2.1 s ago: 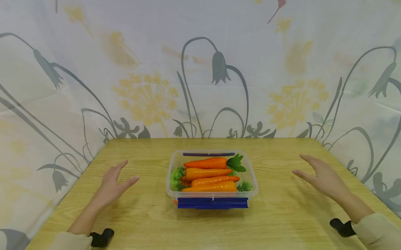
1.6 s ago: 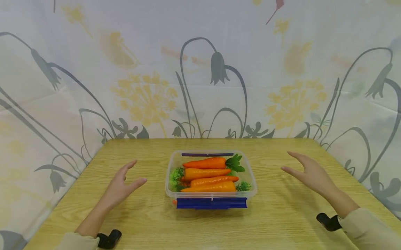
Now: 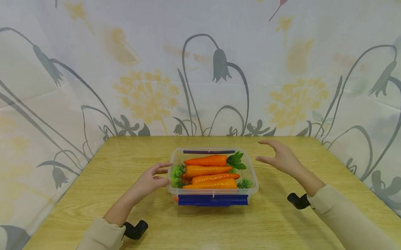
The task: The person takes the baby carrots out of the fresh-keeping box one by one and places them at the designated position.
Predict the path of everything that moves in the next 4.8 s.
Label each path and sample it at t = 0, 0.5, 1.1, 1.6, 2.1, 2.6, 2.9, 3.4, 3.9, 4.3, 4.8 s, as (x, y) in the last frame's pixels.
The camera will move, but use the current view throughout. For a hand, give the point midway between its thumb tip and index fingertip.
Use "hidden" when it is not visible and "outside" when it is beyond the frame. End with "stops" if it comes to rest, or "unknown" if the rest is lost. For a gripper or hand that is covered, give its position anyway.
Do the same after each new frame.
red-orange carrot with broad leaves: (208, 160) (208, 160) (208, 160) (208, 160) (208, 160) (207, 161) (208, 161) (209, 162) (210, 161) (215, 159) (228, 153)
right hand: (259, 150) (248, 149) (234, 149) (223, 152) (216, 157) (213, 163) (216, 162) (218, 161) (219, 162) (222, 161) (235, 156)

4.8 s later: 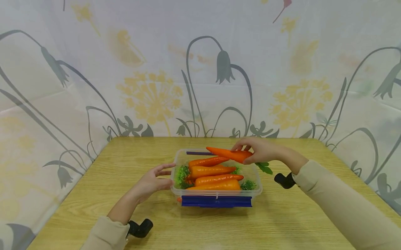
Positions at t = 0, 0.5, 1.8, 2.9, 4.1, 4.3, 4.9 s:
red-orange carrot with broad leaves: (231, 154) (244, 155) (263, 157) (263, 164) (263, 167) stops
right hand: (239, 157) (250, 158) (265, 160) (265, 165) (257, 151) (250, 150) (233, 150)

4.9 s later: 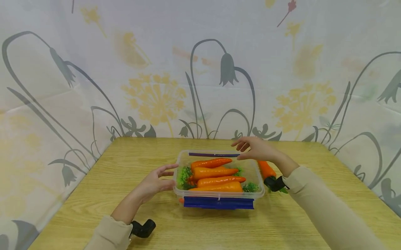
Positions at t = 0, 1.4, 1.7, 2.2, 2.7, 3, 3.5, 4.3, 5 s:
light orange carrot with feathery top: (214, 172) (212, 172) (213, 172) (218, 170) (226, 166) (231, 161) (244, 157) (265, 155) (277, 160)
right hand: (235, 152) (214, 171) (213, 171) (218, 168) (226, 164) (232, 160) (243, 154) (265, 153) (277, 159)

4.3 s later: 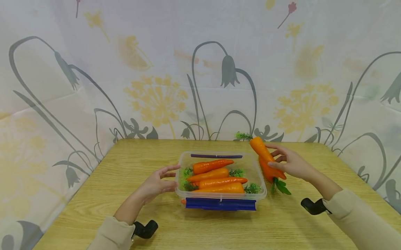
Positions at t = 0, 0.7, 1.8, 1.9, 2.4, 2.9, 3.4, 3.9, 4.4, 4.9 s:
light orange carrot with feathery top: (266, 156) (279, 161) (276, 168) stops
right hand: (266, 154) (279, 160) (276, 168) (276, 169) (278, 164) (270, 155) (257, 151) (245, 151) (233, 155) (223, 163)

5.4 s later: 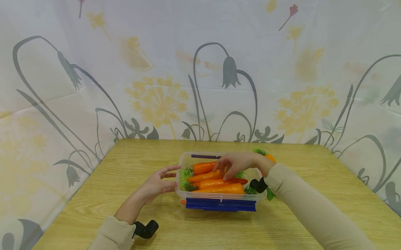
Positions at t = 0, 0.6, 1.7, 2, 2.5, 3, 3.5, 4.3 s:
glossy orange carrot with feathery top: (221, 183) (221, 183) (223, 176) (225, 166) (234, 160) (247, 160) (265, 163) (278, 164)
right hand: (220, 175) (223, 180) (226, 173) (228, 165) (237, 160) (251, 161) (264, 162) (281, 164)

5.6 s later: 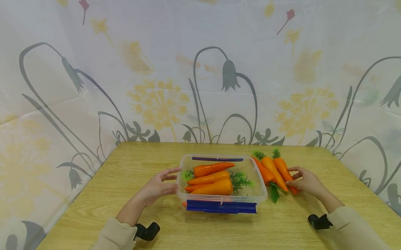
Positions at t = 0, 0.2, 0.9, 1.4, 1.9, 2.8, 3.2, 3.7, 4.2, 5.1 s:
thick orange carrot with feathery top: (214, 188) (214, 188) (214, 188) (214, 188) (214, 188) (214, 188) (213, 189) (217, 186) (217, 186) (235, 168)
right hand: (287, 176) (289, 175) (277, 158) (259, 155) (242, 157) (220, 181) (218, 188) (226, 181) (225, 184) (242, 170)

